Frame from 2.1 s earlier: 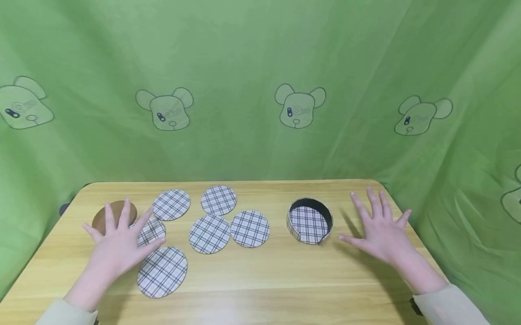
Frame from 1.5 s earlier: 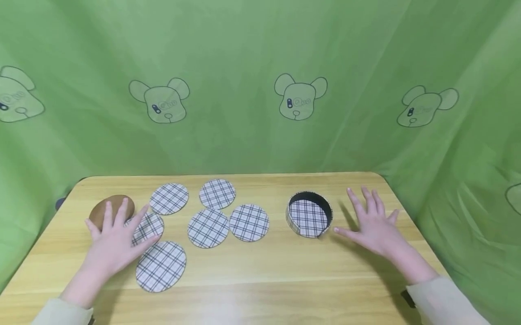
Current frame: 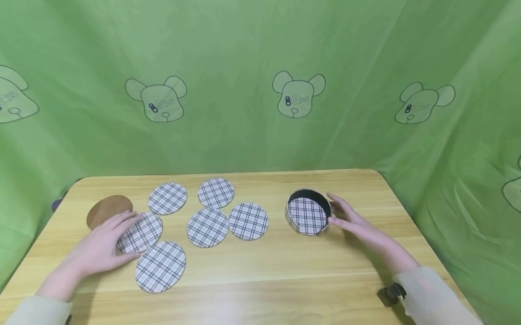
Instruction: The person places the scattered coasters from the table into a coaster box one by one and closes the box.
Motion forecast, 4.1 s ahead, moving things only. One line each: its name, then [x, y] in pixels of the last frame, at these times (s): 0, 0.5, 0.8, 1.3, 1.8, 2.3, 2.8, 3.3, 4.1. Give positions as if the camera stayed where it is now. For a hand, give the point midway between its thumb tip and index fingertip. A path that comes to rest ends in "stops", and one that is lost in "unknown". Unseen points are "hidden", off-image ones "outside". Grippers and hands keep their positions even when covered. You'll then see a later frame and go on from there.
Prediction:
round plaid coaster: [140, 232] [140, 232] [143, 231] [144, 230] [144, 229] [153, 224] [171, 217] [196, 210] [237, 205]
left hand: [157, 233] [159, 232] [160, 231] [159, 230] [161, 228] [170, 222] [185, 215] [211, 208] [252, 204]

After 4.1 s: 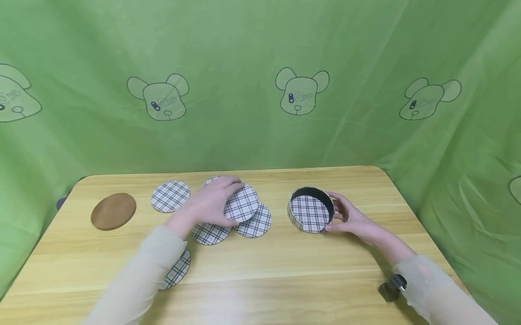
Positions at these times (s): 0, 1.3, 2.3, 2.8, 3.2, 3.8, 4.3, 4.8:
round plaid coaster: [240, 203] [304, 205] [315, 209] [315, 212] [315, 213] [310, 213] stops
left hand: [255, 202] [314, 203] [325, 207] [326, 209] [326, 210] [321, 209] [305, 198] [280, 189]

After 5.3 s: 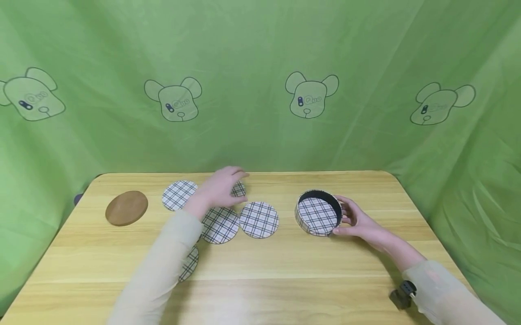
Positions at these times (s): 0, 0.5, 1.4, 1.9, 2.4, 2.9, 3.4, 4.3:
round plaid coaster: [180, 195] [180, 195] [180, 195] [180, 195] [180, 195] [184, 194] [185, 195] [193, 195]
left hand: [261, 186] [233, 183] [204, 188] [199, 193] [201, 194] [201, 193] [200, 194] [209, 194]

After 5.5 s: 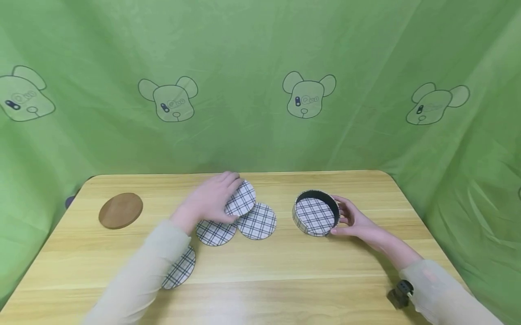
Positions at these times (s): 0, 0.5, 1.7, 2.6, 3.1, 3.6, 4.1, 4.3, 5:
round plaid coaster: [239, 198] [265, 202] [313, 210] [319, 211] [320, 214] [320, 216] [321, 217] [321, 217] [315, 215]
left hand: [254, 197] [278, 201] [322, 210] [331, 211] [333, 211] [334, 213] [333, 212] [333, 212] [327, 214]

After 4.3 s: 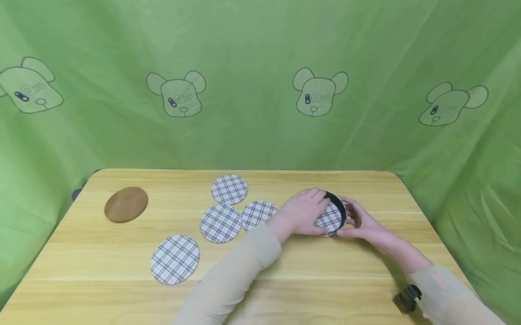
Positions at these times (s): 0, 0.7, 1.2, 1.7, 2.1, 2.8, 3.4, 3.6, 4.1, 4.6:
left hand: [340, 213] [334, 215] [322, 218] [307, 224] [286, 225] [246, 223] [227, 240] [221, 245] [206, 253] [194, 259]

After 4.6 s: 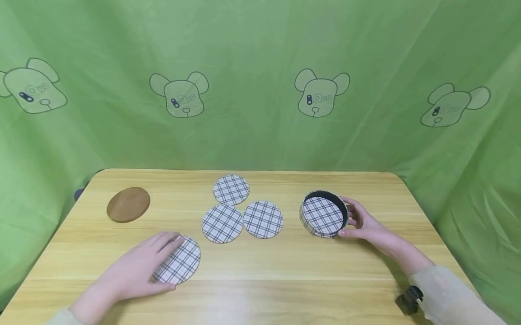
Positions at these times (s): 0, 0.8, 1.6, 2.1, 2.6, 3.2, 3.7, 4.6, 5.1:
round plaid coaster: [178, 259] [176, 256] [186, 251] [202, 243] [214, 239] [229, 234] [246, 230] [281, 221] [303, 222]
left hand: [195, 259] [195, 255] [201, 249] [214, 238] [226, 234] [243, 230] [259, 225] [293, 219] [311, 220]

